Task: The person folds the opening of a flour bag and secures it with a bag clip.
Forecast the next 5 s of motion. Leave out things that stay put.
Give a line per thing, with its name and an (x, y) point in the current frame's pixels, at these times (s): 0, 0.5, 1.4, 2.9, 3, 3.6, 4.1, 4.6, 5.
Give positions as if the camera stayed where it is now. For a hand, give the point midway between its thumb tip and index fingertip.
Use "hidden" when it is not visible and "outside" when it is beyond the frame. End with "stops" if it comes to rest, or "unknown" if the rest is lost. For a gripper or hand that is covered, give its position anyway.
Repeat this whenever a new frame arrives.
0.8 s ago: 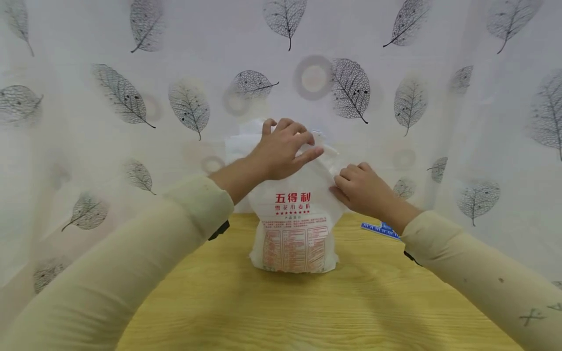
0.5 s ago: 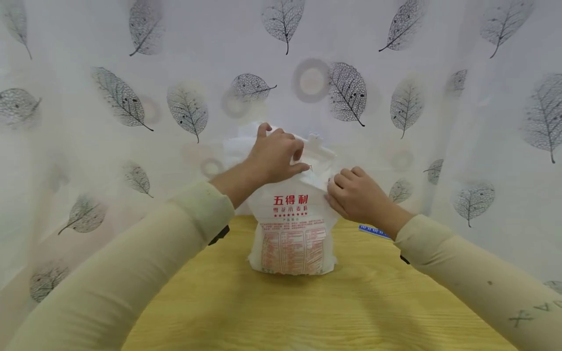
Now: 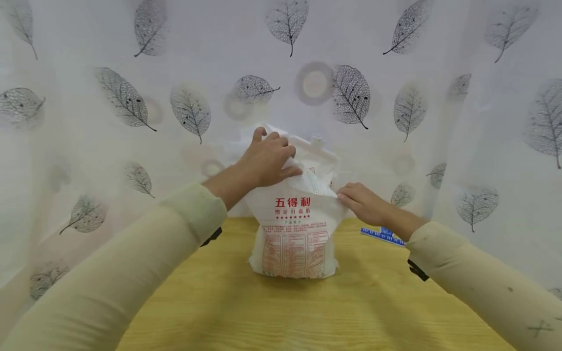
blue bag clip: (383, 236) (383, 236) (383, 236) (383, 248) (385, 247) (368, 214) (360, 208) (338, 204) (324, 194)
right hand: (336, 198) (338, 209) (344, 209) (385, 241) (383, 237) (374, 206) (366, 199) (347, 196) (333, 186)

